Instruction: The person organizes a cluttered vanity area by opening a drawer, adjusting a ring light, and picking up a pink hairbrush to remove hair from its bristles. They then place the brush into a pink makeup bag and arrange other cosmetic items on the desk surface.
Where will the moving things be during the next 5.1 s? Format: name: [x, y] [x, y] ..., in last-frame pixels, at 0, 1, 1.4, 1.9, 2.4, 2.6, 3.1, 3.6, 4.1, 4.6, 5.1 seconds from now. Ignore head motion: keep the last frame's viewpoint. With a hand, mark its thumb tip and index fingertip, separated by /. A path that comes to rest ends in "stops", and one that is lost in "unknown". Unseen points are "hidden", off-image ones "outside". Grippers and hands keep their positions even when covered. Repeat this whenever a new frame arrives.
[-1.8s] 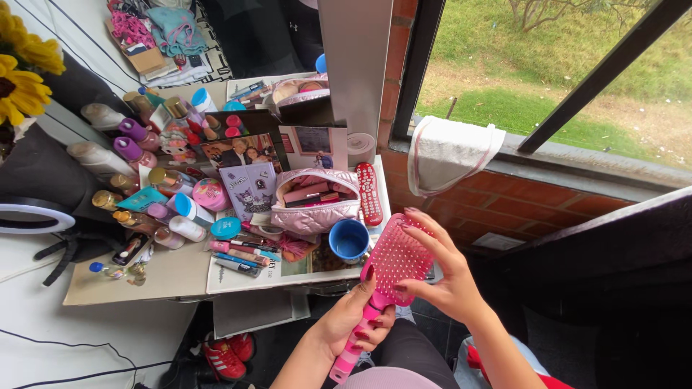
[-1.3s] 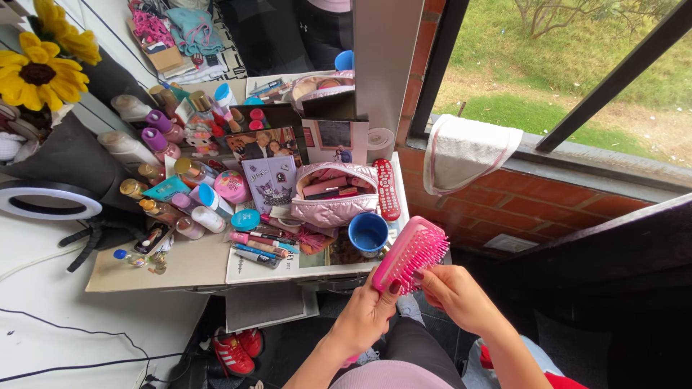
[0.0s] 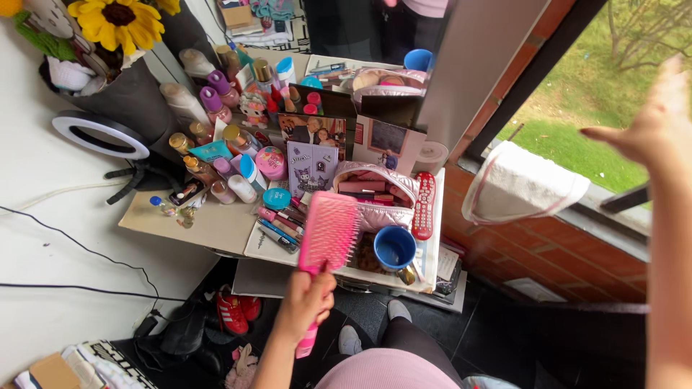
pink hairbrush: [324, 246] [375, 120] [356, 119] stops
flat pink makeup palette: hidden hidden hidden hidden hidden [366, 170] [374, 162] [372, 184] [379, 174] [406, 170] [314, 204]
left hand: [328, 267]/[333, 273] [342, 222]/[340, 199] [349, 218]/[342, 201] [359, 201]/[367, 191] [341, 213]/[353, 209] [336, 219]/[346, 210] [352, 208]/[356, 197] [347, 191]/[348, 176] [343, 205]/[350, 211] [357, 184]/[365, 179] [241, 245]/[235, 237]

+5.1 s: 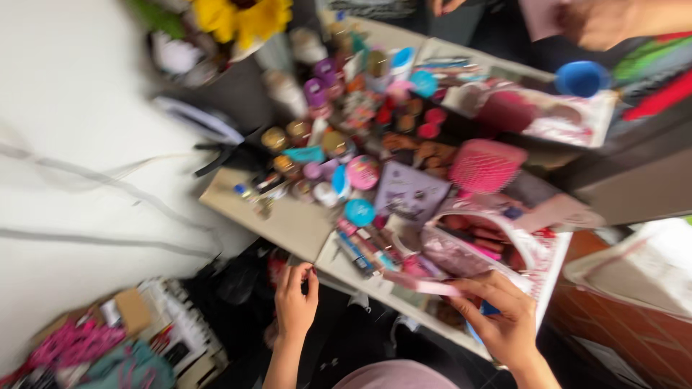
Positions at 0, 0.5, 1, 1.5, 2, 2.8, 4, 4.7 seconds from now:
flat pink makeup palette: [419, 283] [279, 326] [292, 298] [248, 268] [248, 261] [247, 254] hidden hidden
white vanity drawer: hidden [289, 252] [280, 267] [279, 262] [282, 267] [281, 267] [304, 261] hidden
left hand: [314, 273]/[310, 264] [291, 269]/[297, 245] [266, 308]/[270, 302] [271, 307]/[275, 303] [273, 309]/[274, 304] [269, 304]/[273, 301] [285, 267]/[289, 253] [256, 272]/[257, 254]
right hand: [452, 300]/[456, 286] [303, 338]/[297, 322] [307, 323]/[298, 303] [260, 292]/[248, 275] [265, 280]/[253, 269] [269, 269]/[260, 256] [312, 293]/[318, 266] [287, 306]/[287, 286]

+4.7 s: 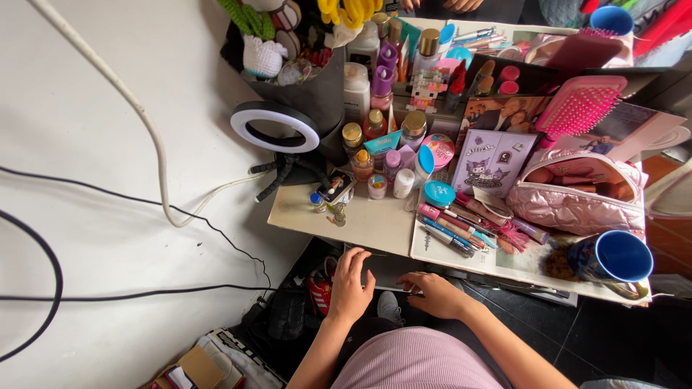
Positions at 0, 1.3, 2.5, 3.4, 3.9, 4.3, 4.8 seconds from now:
lilac cartoon notebook: [493, 163] [493, 163] [493, 163] [493, 163] [493, 163] [484, 159] [478, 158]
hair ties on a white card: [492, 204] [492, 204] [553, 201] [485, 219] hidden hidden hidden
left hand: [371, 273]/[368, 254] [475, 244]/[469, 202] [495, 220]/[494, 203] [480, 203]/[481, 189] [497, 215]/[492, 205] [484, 215]/[479, 204] [485, 207]/[478, 208]
right hand: [410, 300]/[400, 282] [498, 246]/[492, 221] [553, 216]/[562, 211] [484, 248]/[480, 226] [534, 207]/[540, 188] [507, 152]/[503, 122] [507, 150]/[506, 147]

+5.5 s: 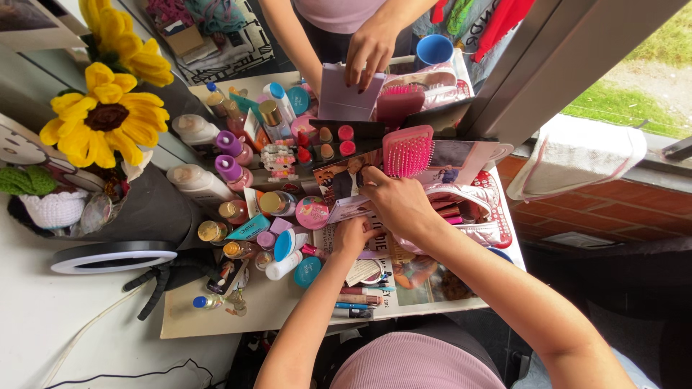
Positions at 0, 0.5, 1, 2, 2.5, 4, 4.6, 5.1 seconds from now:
blue mug: [501, 256] [501, 256] [501, 256] [501, 256] [501, 256] [501, 256] [482, 311] [441, 278]
left hand: [382, 233]/[368, 230] [370, 242]/[369, 234] [354, 272]/[354, 257] [322, 196]/[317, 186] [328, 206]/[316, 187] [369, 357]/[378, 348] [446, 342]/[437, 310] [442, 345]/[415, 312]
right hand: [370, 206]/[366, 195] [369, 207]/[368, 198] [369, 208]/[368, 205] [371, 208]/[354, 177] [369, 223]/[362, 186] [468, 329]/[509, 301] [472, 333]/[486, 278] [443, 307]/[443, 250]

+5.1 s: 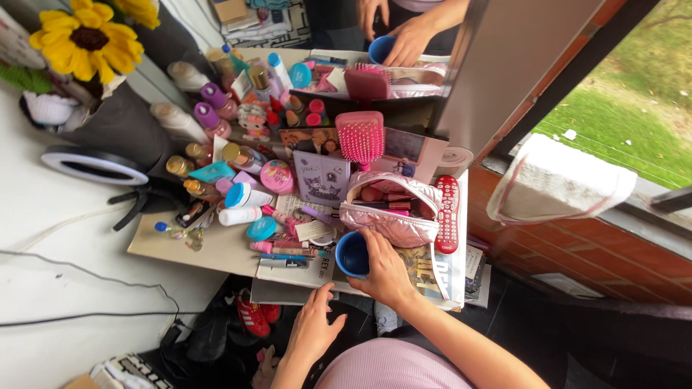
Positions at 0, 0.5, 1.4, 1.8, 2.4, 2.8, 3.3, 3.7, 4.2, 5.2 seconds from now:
blue mug: [356, 254] [341, 254] [341, 254] [341, 254] [341, 254] [341, 254] [341, 254] [341, 254] [341, 254] hidden
small white bottle: [240, 216] [240, 216] [240, 216] [232, 232] [227, 227] [227, 215] [221, 210] [221, 210] [221, 210] hidden
white deodorant with blue cap: [245, 196] [245, 196] [225, 199] [249, 187] [254, 195] [239, 193] [234, 189] [234, 189] [234, 189] hidden
pair of red sneakers: [257, 316] [257, 316] [257, 316] [257, 316] [257, 316] [257, 316] [257, 316] [257, 316] [257, 316] [260, 281]
left hand: [344, 317]/[331, 283] [363, 325]/[354, 301] [241, 318]/[224, 308] [219, 256]/[198, 241] [217, 236]/[208, 221] [223, 227]/[208, 209] [183, 254]/[167, 237] outside outside outside
right hand: [351, 281]/[363, 229] [366, 278]/[367, 247] [228, 216]/[198, 214] [224, 207]/[224, 186] [228, 206]/[237, 184] [223, 206]/[223, 178] [213, 210]/[208, 175] [228, 324]/[210, 299] outside [261, 285]/[252, 272]

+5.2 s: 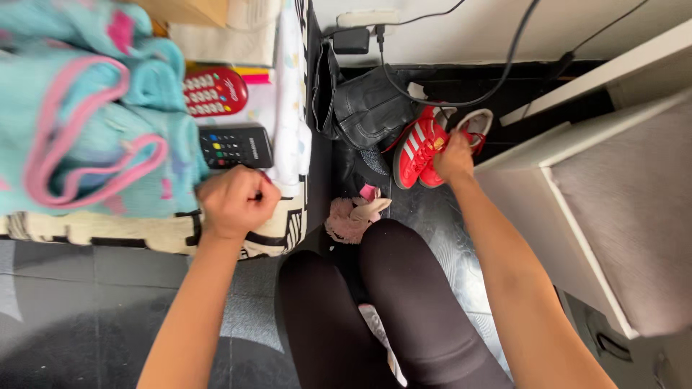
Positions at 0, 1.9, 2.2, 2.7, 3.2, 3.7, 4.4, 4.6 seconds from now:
pair of red sneakers: [438, 148] [442, 165] [442, 165] [443, 156] [437, 163] [473, 296] [495, 282] [507, 268]
left hand: [261, 173]/[253, 189] [253, 174]/[245, 193] [259, 168]/[252, 191] [243, 171]/[239, 190] [256, 163]/[251, 184] [290, 213]/[282, 233] [297, 286]/[283, 307] [296, 297]/[280, 318]
right hand: [434, 156]/[453, 129] outside [466, 160]/[472, 146] [429, 161]/[447, 134] [438, 175]/[442, 167] [481, 298]/[474, 293] [518, 288]/[519, 281] [528, 273]/[533, 263]

